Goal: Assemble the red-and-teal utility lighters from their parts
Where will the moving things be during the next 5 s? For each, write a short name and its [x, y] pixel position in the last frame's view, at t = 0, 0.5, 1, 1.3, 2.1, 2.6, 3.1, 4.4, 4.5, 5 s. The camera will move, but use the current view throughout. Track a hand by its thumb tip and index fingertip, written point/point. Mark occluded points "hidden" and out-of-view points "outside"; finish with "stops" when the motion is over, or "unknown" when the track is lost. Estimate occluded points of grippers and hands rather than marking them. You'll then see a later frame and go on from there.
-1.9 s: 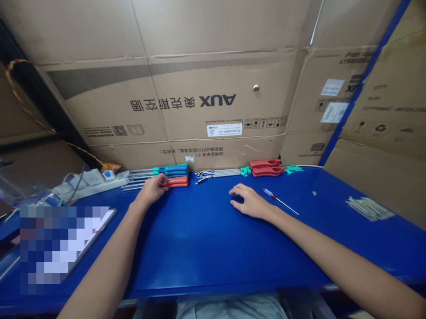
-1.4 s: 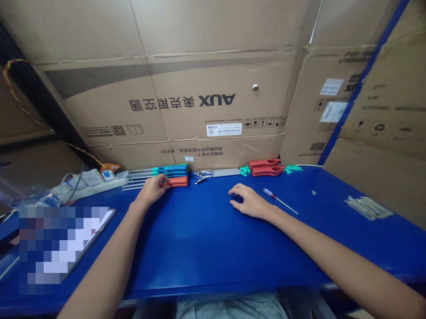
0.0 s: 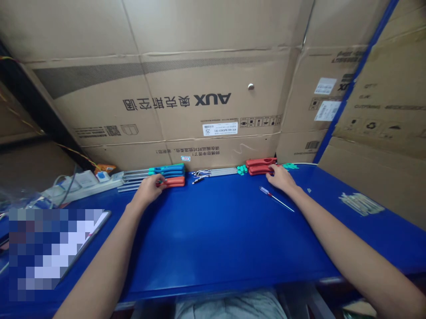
red lighter casing half (cover): [260, 169] [260, 169] [260, 169] [260, 170] [249, 171] [218, 192] [212, 191] stops
small screwdriver: [276, 198] [276, 198] [276, 198] [276, 198] [276, 198] [276, 198] hidden [247, 170] [247, 170] [244, 173]
left hand: [166, 185]/[166, 184] [167, 186]/[164, 185] [166, 185]/[164, 185] [166, 185]/[164, 185] [191, 183]/[190, 181] [216, 204]/[214, 192] [206, 197]/[207, 189] stops
right hand: [267, 174]/[268, 168] [268, 172]/[269, 167] [269, 172]/[269, 168] [269, 172]/[269, 168] [259, 171]/[256, 172] [228, 194]/[224, 194] [247, 186]/[249, 184] [259, 155]/[261, 158] [259, 156]/[261, 159] [242, 172]/[242, 168]

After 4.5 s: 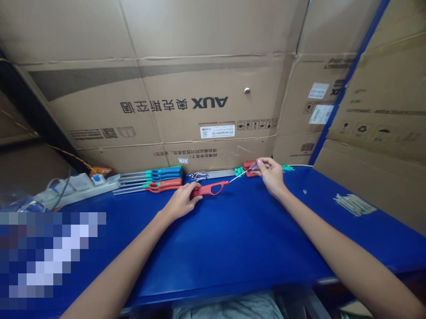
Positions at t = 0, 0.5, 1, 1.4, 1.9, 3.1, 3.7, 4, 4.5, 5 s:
red lighter casing half (cover): [209, 190] [211, 191] [215, 192] [216, 197] [216, 194] [221, 197] [223, 198] [214, 199] stops
red lighter casing half (base): hidden hidden [220, 203] [219, 202] [217, 199] [213, 200] [217, 200] [226, 203] [234, 221] [236, 221]
small screwdriver: [244, 172] [241, 175] [238, 175] [240, 178] [241, 177] [248, 174] [247, 175] [246, 177] [246, 180] [245, 183]
left hand: [200, 196]/[201, 189] [202, 199]/[203, 191] [204, 198]/[203, 196] [202, 196]/[207, 197] [206, 195]/[206, 195] [213, 205]/[214, 207] [214, 201]/[218, 203] [220, 208]/[227, 205] [233, 227]/[235, 226] [236, 231]/[239, 229]
right hand: [256, 158]/[258, 161] [239, 175]/[240, 170] [237, 181]/[232, 170] [236, 180]/[231, 173] [238, 179]/[233, 172] [243, 173]/[240, 167] [242, 175]/[238, 167] stops

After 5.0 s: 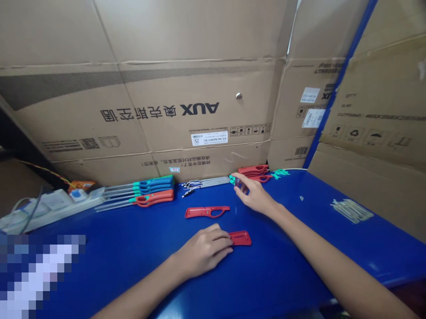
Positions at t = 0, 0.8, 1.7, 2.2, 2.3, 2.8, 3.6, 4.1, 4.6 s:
small screwdriver: [240, 192] [240, 190] [273, 165] [289, 169] [289, 171] [276, 175] [238, 199] [250, 209] [251, 222]
teal plastic trigger: hidden hidden hidden hidden hidden [260, 197] [233, 224] stops
left hand: [232, 251]/[236, 247] [217, 249]/[217, 243] [218, 249]/[221, 239] [216, 248]/[220, 241] [216, 248]/[220, 242] [214, 249]/[218, 243] [214, 248]/[216, 242] [215, 252]/[216, 233] [215, 249]/[214, 236]
right hand: [236, 188]/[230, 176] [234, 188]/[230, 176] [266, 168]/[268, 156] [284, 170]/[284, 163] [285, 171]/[285, 162] [275, 171]/[273, 164] [238, 193]/[235, 183] [241, 201]/[235, 192] [239, 211]/[233, 209]

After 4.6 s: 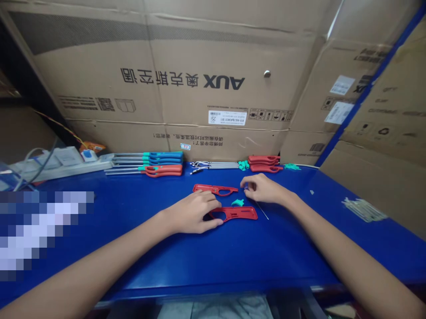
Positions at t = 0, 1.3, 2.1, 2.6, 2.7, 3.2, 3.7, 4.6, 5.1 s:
teal plastic trigger: [238, 202] [225, 210] [224, 210] [224, 211] [224, 211] [224, 211] [224, 211] [222, 211] [220, 210]
left hand: [221, 223]/[220, 212] [217, 221]/[214, 211] [217, 220]/[213, 212] [217, 220]/[213, 212] [217, 220]/[213, 212] [216, 220]/[214, 212] [216, 220]/[213, 212] [216, 221]/[214, 211] [215, 215]/[212, 207]
right hand: [247, 193]/[241, 191] [236, 212]/[235, 214] [235, 212]/[235, 215] [235, 213]/[234, 216] [236, 213]/[232, 216] [239, 212]/[232, 215] [238, 212]/[229, 215] [238, 207]/[227, 210] [245, 188]/[238, 187]

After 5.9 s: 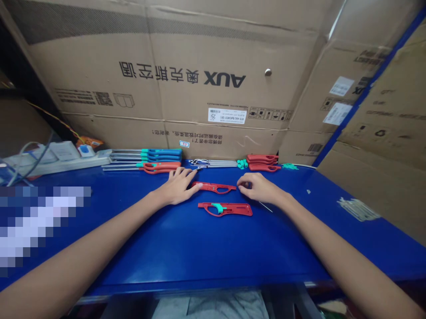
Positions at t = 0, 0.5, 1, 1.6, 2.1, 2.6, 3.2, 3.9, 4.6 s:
piezo igniter with wires: [197, 171] [198, 173] [196, 174] [192, 172] [193, 178] [193, 167] [215, 179] [218, 167] [217, 172]
left hand: [202, 184]/[198, 172] [193, 179]/[193, 180] [191, 178]/[188, 181] [187, 161]/[185, 174] [188, 169]/[182, 180] [194, 163]/[191, 176] [212, 179]/[212, 178] [200, 181]/[200, 183] [197, 170]/[201, 168]

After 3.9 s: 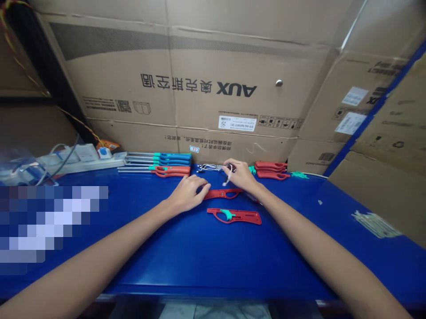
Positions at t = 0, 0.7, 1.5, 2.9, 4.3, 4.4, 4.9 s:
piezo igniter with wires: [228, 173] [227, 178] [229, 199] [227, 199] [227, 199] [228, 197] [226, 184]
left hand: [209, 186]/[209, 188] [209, 176]/[211, 174] [222, 202]/[223, 201] [221, 201]/[224, 201] [222, 202]/[225, 203] [222, 202]/[225, 195] [213, 197]/[216, 177]
right hand: [224, 167]/[222, 168] [241, 184]/[236, 181] [236, 204]/[231, 198] [235, 204]/[230, 207] [236, 204]/[229, 205] [237, 201]/[231, 202] [246, 189]/[240, 190]

